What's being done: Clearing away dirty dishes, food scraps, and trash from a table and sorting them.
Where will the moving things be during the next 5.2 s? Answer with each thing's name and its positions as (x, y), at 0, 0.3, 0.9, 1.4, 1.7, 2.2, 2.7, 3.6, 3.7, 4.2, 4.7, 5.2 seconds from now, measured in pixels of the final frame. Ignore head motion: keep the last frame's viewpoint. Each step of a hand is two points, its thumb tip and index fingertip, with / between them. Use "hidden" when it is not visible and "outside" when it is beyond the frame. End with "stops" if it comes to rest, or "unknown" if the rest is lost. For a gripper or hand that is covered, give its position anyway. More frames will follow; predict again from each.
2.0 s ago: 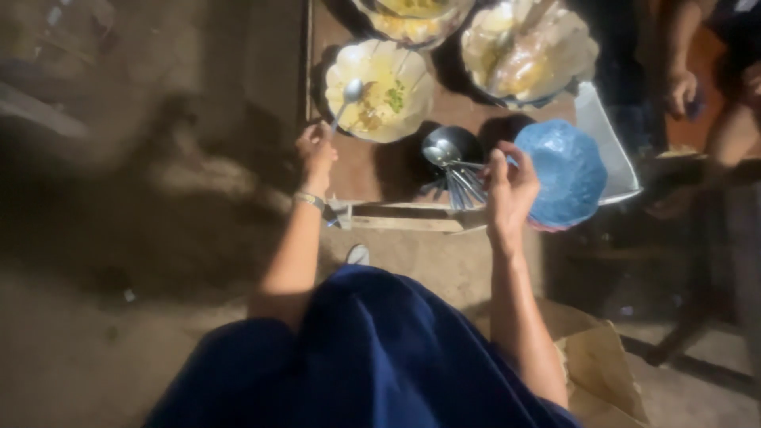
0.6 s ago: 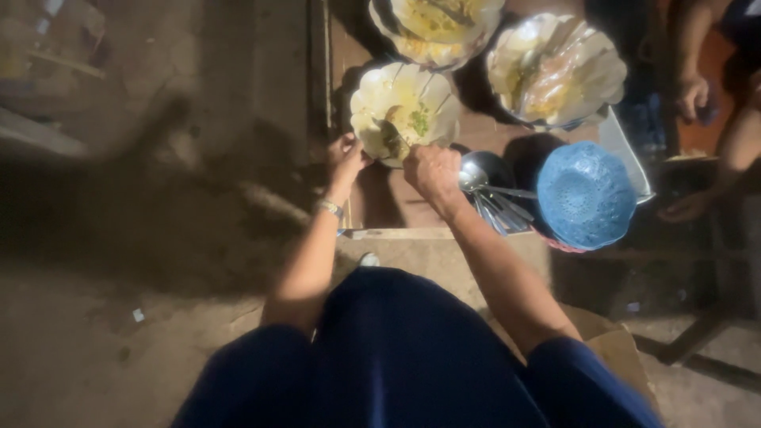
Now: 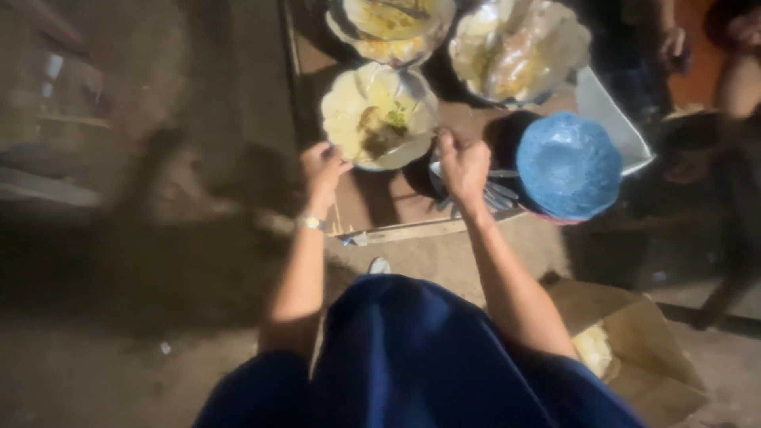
blue plastic basket plate: (379, 121) (403, 129) (597, 238) (643, 354) (641, 373) (650, 336) (598, 178) (571, 158) stops
scalloped paper liner with green scraps: (379, 115) (399, 121) (562, 217) (593, 324) (606, 343) (604, 350) stops
metal spoon: (410, 132) (493, 108) (676, 247) (704, 424) outside (719, 418) (689, 281) (489, 177) (470, 176) (465, 175) (465, 175) hidden
blue plastic basket plate: hidden hidden hidden hidden hidden hidden hidden hidden hidden hidden (530, 42) (596, 160)
scalloped paper liner with orange scraps: (518, 50) (518, 50) (518, 50) (518, 50) (518, 50) (518, 50) (518, 50) (518, 50) (518, 50) (518, 50) (532, 31) (611, 153)
metal spoon: hidden hidden hidden hidden hidden hidden hidden hidden hidden (501, 58) (506, 31) (572, 172)
crumpled clear plastic wrapper: (518, 52) (518, 52) (518, 52) (518, 52) (518, 52) (518, 52) (518, 52) (518, 52) (518, 52) (518, 52) (531, 31) (603, 150)
left hand: (341, 147)/(344, 146) (358, 158)/(360, 159) (572, 241)/(562, 229) (662, 339)/(648, 315) (689, 373)/(662, 339) (643, 334)/(641, 308) (596, 221)/(568, 192) (411, 162)/(396, 149) (409, 158)/(396, 148) (413, 156)/(401, 143) (405, 139)/(397, 126) (532, 158)/(531, 128)
right hand: (441, 136)/(438, 132) (505, 145)/(493, 142) (684, 286)/(674, 273) outside/(688, 423) outside outside/(706, 425) (692, 319)/(680, 309) (524, 199)/(510, 206) (504, 190)/(506, 201) (560, 103)/(559, 97) (559, 80)/(551, 76) (649, 204)/(637, 194)

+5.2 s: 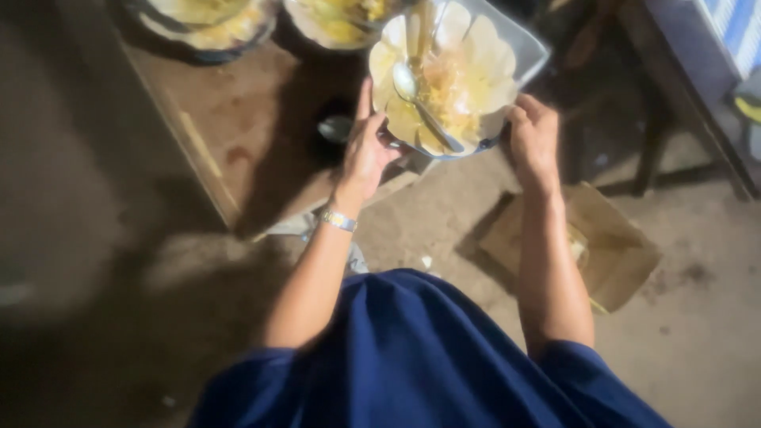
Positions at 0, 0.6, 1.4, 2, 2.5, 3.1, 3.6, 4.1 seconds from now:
blue plastic basket plate: (445, 86) (538, 152) (563, 207) (650, 225) (675, 247) (663, 247) (649, 241) (659, 265)
scalloped paper liner with orange scraps: (444, 76) (574, 155) (631, 214) outside outside outside stops
metal spoon: (423, 107) (524, 169) (571, 223) (745, 295) (741, 264) (748, 258) (746, 274) (715, 285)
crumpled clear plastic wrapper: (446, 74) (545, 142) (576, 194) (674, 253) hidden hidden hidden hidden
left hand: (377, 107)/(374, 76) (482, 164)/(474, 135) (531, 212)/(529, 212) (641, 248)/(639, 216) (673, 265)/(668, 231) (655, 256)/(641, 229) (629, 241)/(615, 226) (646, 241)/(628, 234)
right hand: (510, 110)/(500, 104) (603, 176)/(590, 164) (585, 251)/(590, 249) (738, 321)/(735, 318) (726, 289)/(716, 280) (726, 281)/(719, 275) (723, 296)/(715, 289) (718, 310)/(710, 307)

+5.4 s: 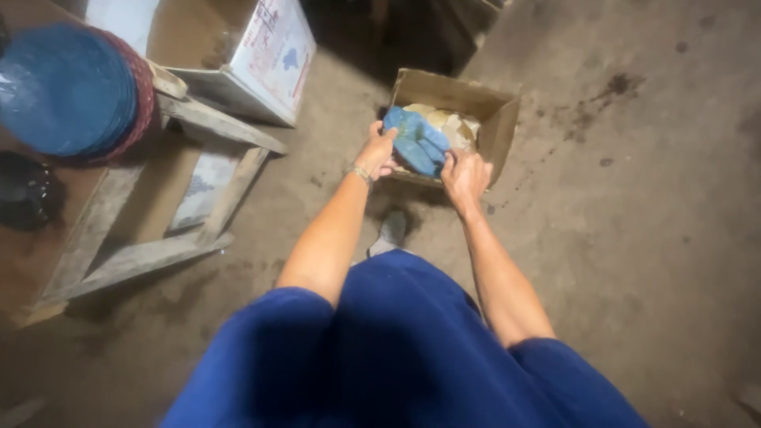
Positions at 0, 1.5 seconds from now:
blue plastic basket plate: (416, 140) (215, 169)
metal spoon: (433, 146) (209, 154)
left hand: (396, 131)/(387, 127) (179, 211)/(178, 194)
right hand: (445, 157)/(444, 154) (252, 145)/(251, 115)

